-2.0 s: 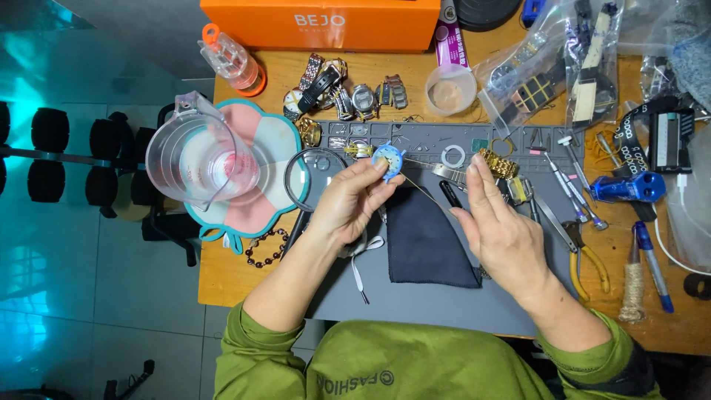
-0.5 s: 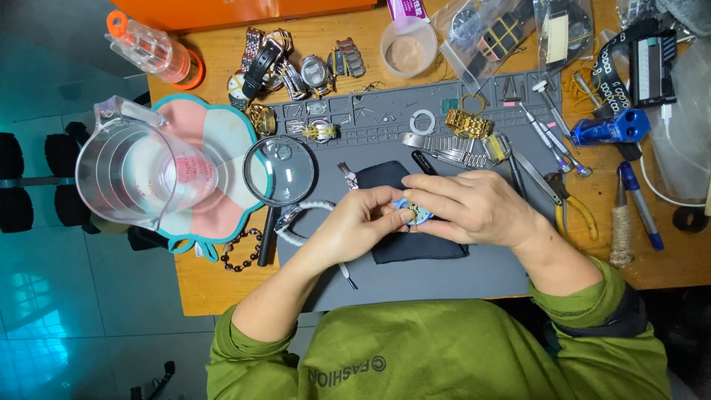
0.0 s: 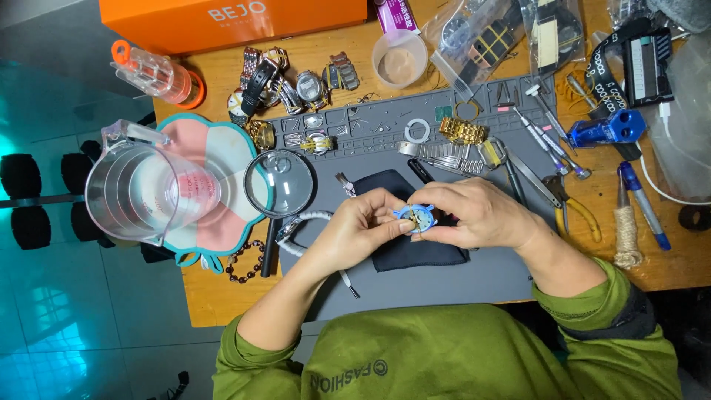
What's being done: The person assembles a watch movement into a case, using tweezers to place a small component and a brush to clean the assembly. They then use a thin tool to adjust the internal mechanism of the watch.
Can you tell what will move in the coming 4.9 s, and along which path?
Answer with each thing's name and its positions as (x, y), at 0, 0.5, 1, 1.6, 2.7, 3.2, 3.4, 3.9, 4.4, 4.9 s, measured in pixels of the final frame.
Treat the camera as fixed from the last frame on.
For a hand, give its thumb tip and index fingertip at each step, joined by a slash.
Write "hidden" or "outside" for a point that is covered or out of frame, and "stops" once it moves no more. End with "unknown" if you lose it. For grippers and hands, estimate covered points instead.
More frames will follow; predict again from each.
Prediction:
blue watch case: (416, 218) (414, 211) (336, 152) (394, 193) (413, 190) (401, 195) (408, 200) (406, 190) (375, 174) (389, 189)
thin yellow rubber band: (414, 219) (413, 214) (390, 165) (422, 202) (430, 188) (416, 194) (415, 201) (417, 179) (408, 185) (415, 210)
left hand: (409, 228)/(413, 212) (408, 218)/(414, 202) (329, 163)/(331, 153) (388, 200)/(385, 188) (411, 203)/(412, 187) (393, 203)/(397, 191) (406, 208)/(406, 198) (404, 201)/(405, 175) (372, 176)/(375, 164) (387, 189)/(393, 179)
right hand: (416, 232)/(405, 199) (428, 225)/(420, 209) (500, 184)/(498, 200) (539, 151)/(434, 168) (489, 162)/(417, 175) (496, 154)/(444, 162) (439, 185)/(433, 181) (458, 176)/(446, 179) (471, 196)/(478, 214) (444, 252)/(455, 249)

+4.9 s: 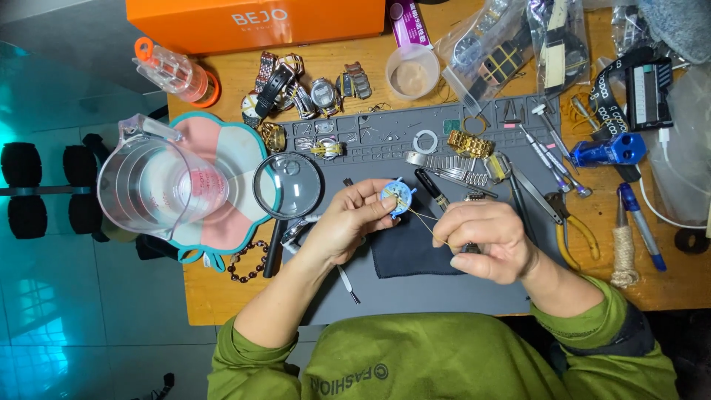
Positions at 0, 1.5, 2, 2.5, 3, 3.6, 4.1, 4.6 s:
blue watch case: (396, 198) (425, 233) (399, 190) (410, 195) (406, 197) (418, 207) stops
thin yellow rubber band: (421, 219) (422, 229) (398, 191) (411, 196) (409, 197) (414, 202) stops
thin yellow rubber band: hidden hidden hidden hidden (481, 174) (429, 204) (428, 204) (438, 210)
left hand: (394, 197)/(400, 188) (416, 239)/(425, 215) (394, 196)/(397, 169) (411, 207)/(409, 184) (401, 196)/(409, 187) (418, 217)/(420, 199) (414, 211)/(416, 197) (412, 210)/(414, 195)
right hand: (449, 260)/(459, 259) (428, 209)/(425, 209) (531, 185)/(529, 182) (512, 205)/(514, 205) (498, 160)/(500, 149) (435, 204)/(429, 195) (433, 200)/(429, 195) (435, 223)/(448, 202)

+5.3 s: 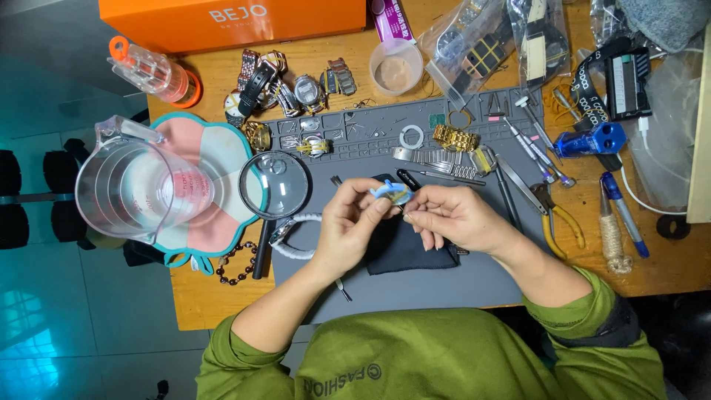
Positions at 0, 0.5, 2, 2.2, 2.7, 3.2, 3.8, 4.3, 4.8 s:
blue watch case: (392, 193) (351, 164) (339, 162) (342, 163) (348, 170) (351, 168) (388, 207) (405, 223) (387, 191)
thin yellow rubber band: (394, 196) (352, 162) (339, 161) (342, 162) (352, 169) (350, 168) (391, 207) (402, 220) (390, 193)
thin yellow rubber band: (403, 208) (388, 193) (378, 191) (376, 194) (381, 207) (373, 201) (398, 222) (407, 232) (397, 213)
left hand: (384, 200)/(385, 185) (339, 165)/(343, 159) (323, 163)/(328, 166) (327, 165)/(331, 168) (336, 170)/(336, 165) (338, 167)/(342, 170) (386, 200)/(387, 196) (409, 230)/(414, 217) (392, 197)/(394, 181)
right hand: (412, 217)/(406, 217) (413, 229)/(404, 230) (403, 227)/(411, 170) (393, 234)/(400, 180) (395, 253)/(384, 202) (394, 228)/(382, 201) (403, 233)/(401, 194) (408, 245)/(407, 193) (404, 228)/(403, 179)

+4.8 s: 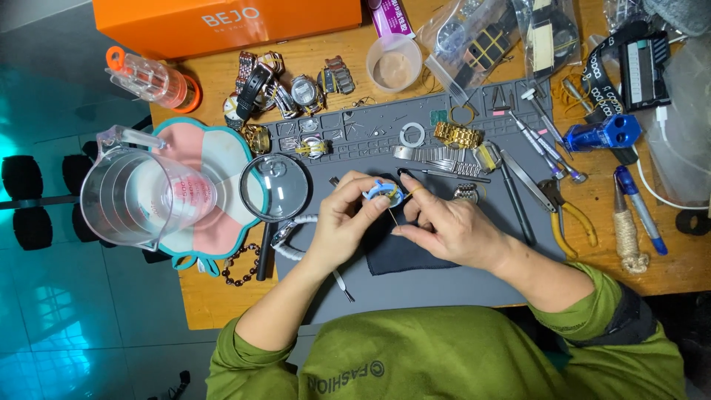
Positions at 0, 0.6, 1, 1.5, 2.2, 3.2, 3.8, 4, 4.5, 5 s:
blue watch case: (384, 192) (361, 182) (378, 202) (393, 214) (393, 209) (383, 189) (404, 239) (399, 216) (368, 184) (373, 197)
thin yellow rubber band: (388, 194) (391, 202) (393, 207) (396, 213) (392, 212) (381, 189) (403, 241) (398, 220) (367, 184) (368, 193)
thin yellow rubber band: (396, 214) (384, 210) (393, 221) (401, 230) (403, 229) (394, 203) (415, 248) (409, 227) (395, 201) (394, 201)
left hand: (389, 198)/(391, 182) (361, 185)/(365, 180) (379, 197)/(382, 198) (392, 218)/(392, 212) (389, 219)/(388, 203) (378, 197)/(369, 187) (408, 253)/(404, 229) (401, 229)/(405, 204) (369, 185)/(361, 168) (368, 198)/(367, 181)
right hand: (404, 229)/(401, 179) (393, 236)/(393, 187) (399, 235)/(393, 191) (407, 239)/(407, 196) (405, 244)/(414, 227) (405, 211)/(398, 178) (421, 257)/(426, 247) (419, 231)/(419, 228) (403, 245)/(394, 227) (415, 214)/(400, 205)

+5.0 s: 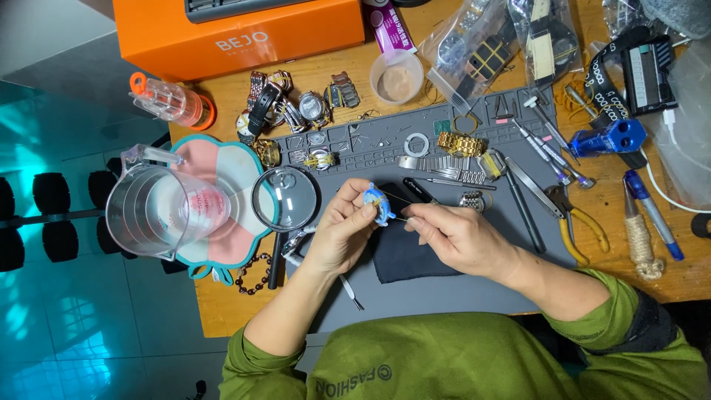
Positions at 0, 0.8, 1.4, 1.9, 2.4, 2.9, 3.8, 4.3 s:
blue watch case: (378, 206) (364, 192) (393, 220) (379, 202) (368, 194) (360, 189) (397, 225) (401, 230)
thin yellow rubber band: (373, 202) hidden hidden (378, 203) (366, 194) (355, 190) (396, 227) hidden
thin yellow rubber band: (399, 209) (383, 195) (411, 223) (401, 212) (391, 205) (389, 202) (412, 222) (417, 232)
left hand: (373, 206)/(372, 190) (366, 191)/(355, 184) (405, 231)/(407, 213) (378, 203)/(369, 191) (367, 191)/(362, 184) (360, 189)/(349, 182) (401, 232)/(396, 216) (408, 239)/(401, 230)
right hand: (419, 221)/(405, 212) (412, 216)/(388, 192) (419, 222)/(410, 218) (417, 222)/(404, 215) (406, 232)/(399, 221) (405, 234)/(399, 218) (424, 220)/(411, 220) (427, 234)/(418, 223)

